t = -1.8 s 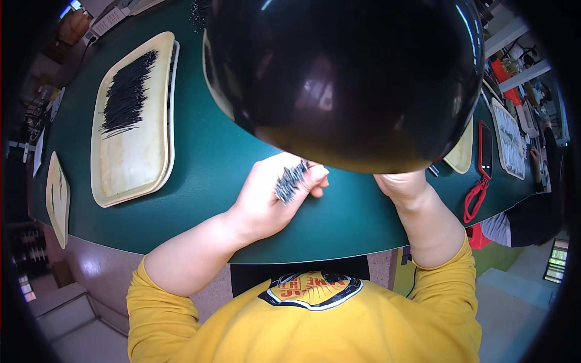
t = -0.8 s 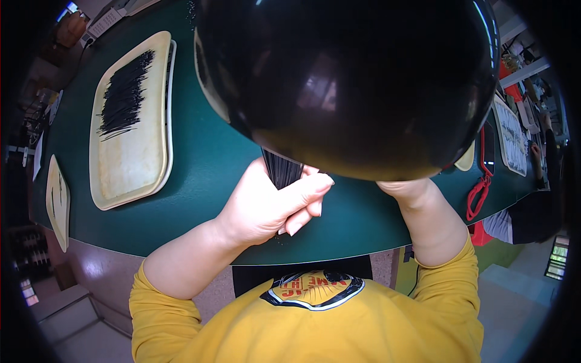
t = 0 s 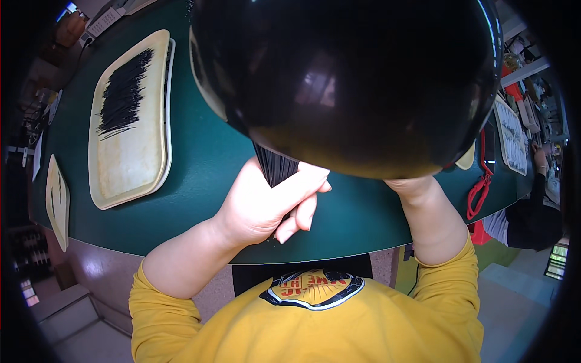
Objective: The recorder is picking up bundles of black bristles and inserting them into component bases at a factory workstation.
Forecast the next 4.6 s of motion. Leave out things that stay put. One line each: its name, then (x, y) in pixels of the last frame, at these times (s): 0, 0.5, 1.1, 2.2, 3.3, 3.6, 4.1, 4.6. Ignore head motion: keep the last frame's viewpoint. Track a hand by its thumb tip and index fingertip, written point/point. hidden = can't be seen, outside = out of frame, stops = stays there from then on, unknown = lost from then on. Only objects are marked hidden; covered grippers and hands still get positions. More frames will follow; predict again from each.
large bundle of black bristles: (276, 168) (266, 157) (266, 157) (271, 161) (271, 160) (279, 168) (276, 165) (281, 171)
left hand: (316, 167)/(322, 187) (299, 162)/(305, 182) (294, 158)/(310, 183) (311, 164)/(313, 181) (309, 161)/(314, 176) (318, 165)/(327, 186) (317, 164)/(319, 175) (311, 161)/(325, 183)
right hand: (353, 136)/(353, 143) (348, 143)/(359, 134) (349, 141)/(364, 135) (370, 133)/(358, 143) (370, 135)/(342, 143) (373, 118)/(348, 137) (367, 125)/(347, 146) (331, 149)/(322, 148)

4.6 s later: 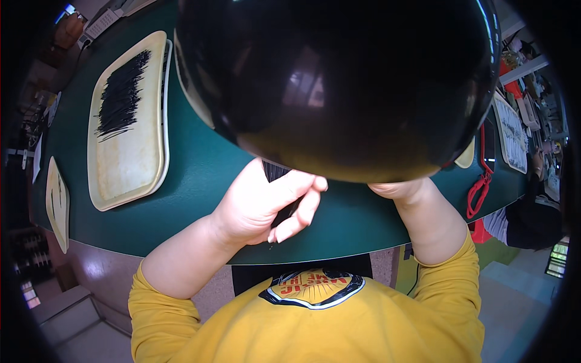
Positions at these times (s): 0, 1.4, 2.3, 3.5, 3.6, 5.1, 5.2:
large bundle of black bristles: (275, 172) (297, 175) (276, 165) (271, 163) (271, 163) (279, 160) (281, 160)
small bundle of black bristles: hidden (339, 170) (351, 183) hidden hidden hidden hidden
left hand: (306, 162)/(320, 184) (324, 172)/(325, 184) (306, 160)/(314, 186) (311, 166)/(313, 177) (311, 166)/(312, 176) (307, 158)/(300, 146) (305, 158)/(299, 148)
right hand: (325, 150)/(316, 149) (343, 119)/(340, 139) (337, 148)/(334, 163) (343, 136)/(360, 140) (340, 139)/(359, 141) (332, 135)/(345, 133) (331, 135)/(344, 133)

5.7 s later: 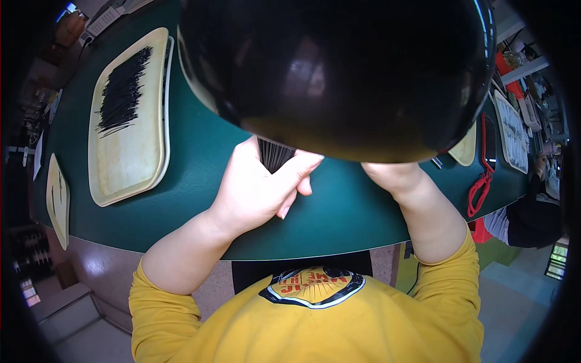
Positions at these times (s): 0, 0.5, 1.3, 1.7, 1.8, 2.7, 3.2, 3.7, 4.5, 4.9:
small bundle of black bristles: hidden hidden hidden hidden hidden hidden hidden (346, 180) (346, 175) (358, 181)
right hand: (342, 120)/(345, 119) (330, 144)/(321, 148) (350, 123)/(351, 135) (351, 125)/(350, 126) (347, 127)/(346, 128) (426, 80)/(400, 84) (426, 70)/(404, 92) (339, 136)/(330, 146) (363, 109)/(337, 128) (360, 111)/(342, 135)

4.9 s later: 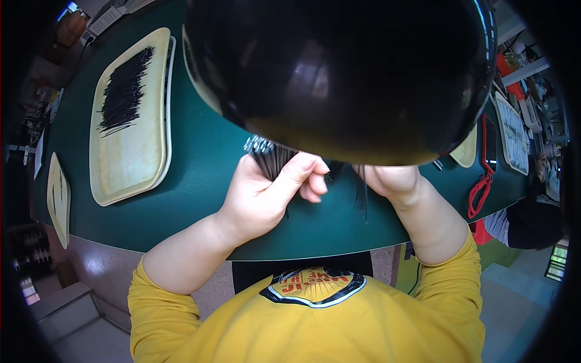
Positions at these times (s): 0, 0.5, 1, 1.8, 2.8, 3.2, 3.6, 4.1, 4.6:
large bundle of black bristles: (271, 160) (293, 166) (284, 164) (281, 163) (273, 162) (277, 162) (267, 160) (269, 155) (270, 155)
left hand: (309, 159)/(322, 171) (324, 163)/(330, 175) (317, 161)/(323, 182) (318, 160)/(321, 175) (308, 155)/(318, 179) (316, 158)/(316, 173) (303, 149)/(312, 167) (291, 140)/(313, 169) (291, 146)/(311, 168)
right hand: (361, 112)/(343, 135) (329, 141)/(339, 147) (354, 111)/(330, 146) (362, 111)/(351, 125) (340, 134)/(334, 151) (347, 124)/(347, 130) (357, 116)/(357, 135) (343, 127)/(361, 128) (344, 130)/(352, 137)

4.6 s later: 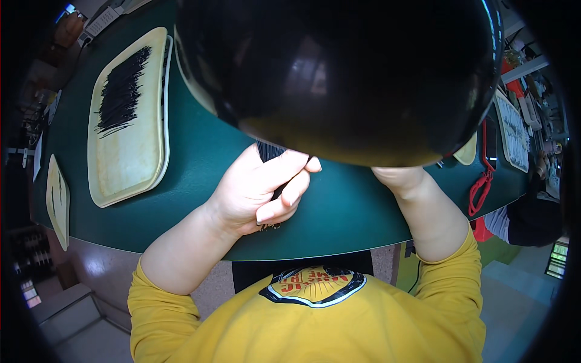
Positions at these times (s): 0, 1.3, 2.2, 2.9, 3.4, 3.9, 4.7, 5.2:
large bundle of black bristles: (271, 153) (276, 161) (281, 157) (279, 160) (275, 150) (277, 150) (290, 159) (274, 152)
small bundle of black bristles: hidden (348, 183) hidden hidden (356, 169) (355, 169) (347, 178) hidden
left hand: (292, 144)/(312, 167) (307, 144)/(326, 164) (318, 154)/(319, 168) (313, 151)/(314, 167) (310, 149)/(309, 166) (313, 151)/(315, 167) (323, 164)/(328, 190) (311, 147)/(312, 174)
right hand: (346, 127)/(354, 135) (357, 108)/(348, 137) (355, 119)/(354, 123) (342, 125)/(354, 122) (354, 114)/(342, 133) (362, 111)/(347, 138) (361, 111)/(352, 129) (364, 120)/(370, 136)

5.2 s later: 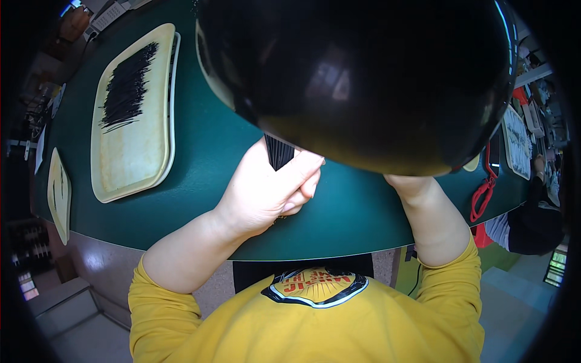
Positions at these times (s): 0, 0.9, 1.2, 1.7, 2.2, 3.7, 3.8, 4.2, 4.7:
large bundle of black bristles: (279, 153) (276, 153) (289, 157) (292, 154) (285, 156) (284, 147) (287, 146) (280, 161) hidden
left hand: (316, 150)/(316, 177) (315, 154)/(315, 167) (323, 162)/(325, 176) (327, 161)/(326, 179) (319, 156)/(323, 172) (309, 143)/(317, 171) (312, 144)/(319, 172) (320, 159)/(322, 172) (310, 172)/(320, 177)
right hand: (369, 124)/(375, 141) (357, 133)/(363, 128) (341, 147)/(331, 140) (358, 118)/(344, 142) (367, 109)/(355, 136) (335, 144)/(320, 147) (334, 142)/(322, 144) (367, 119)/(355, 148) (338, 153)/(330, 139)

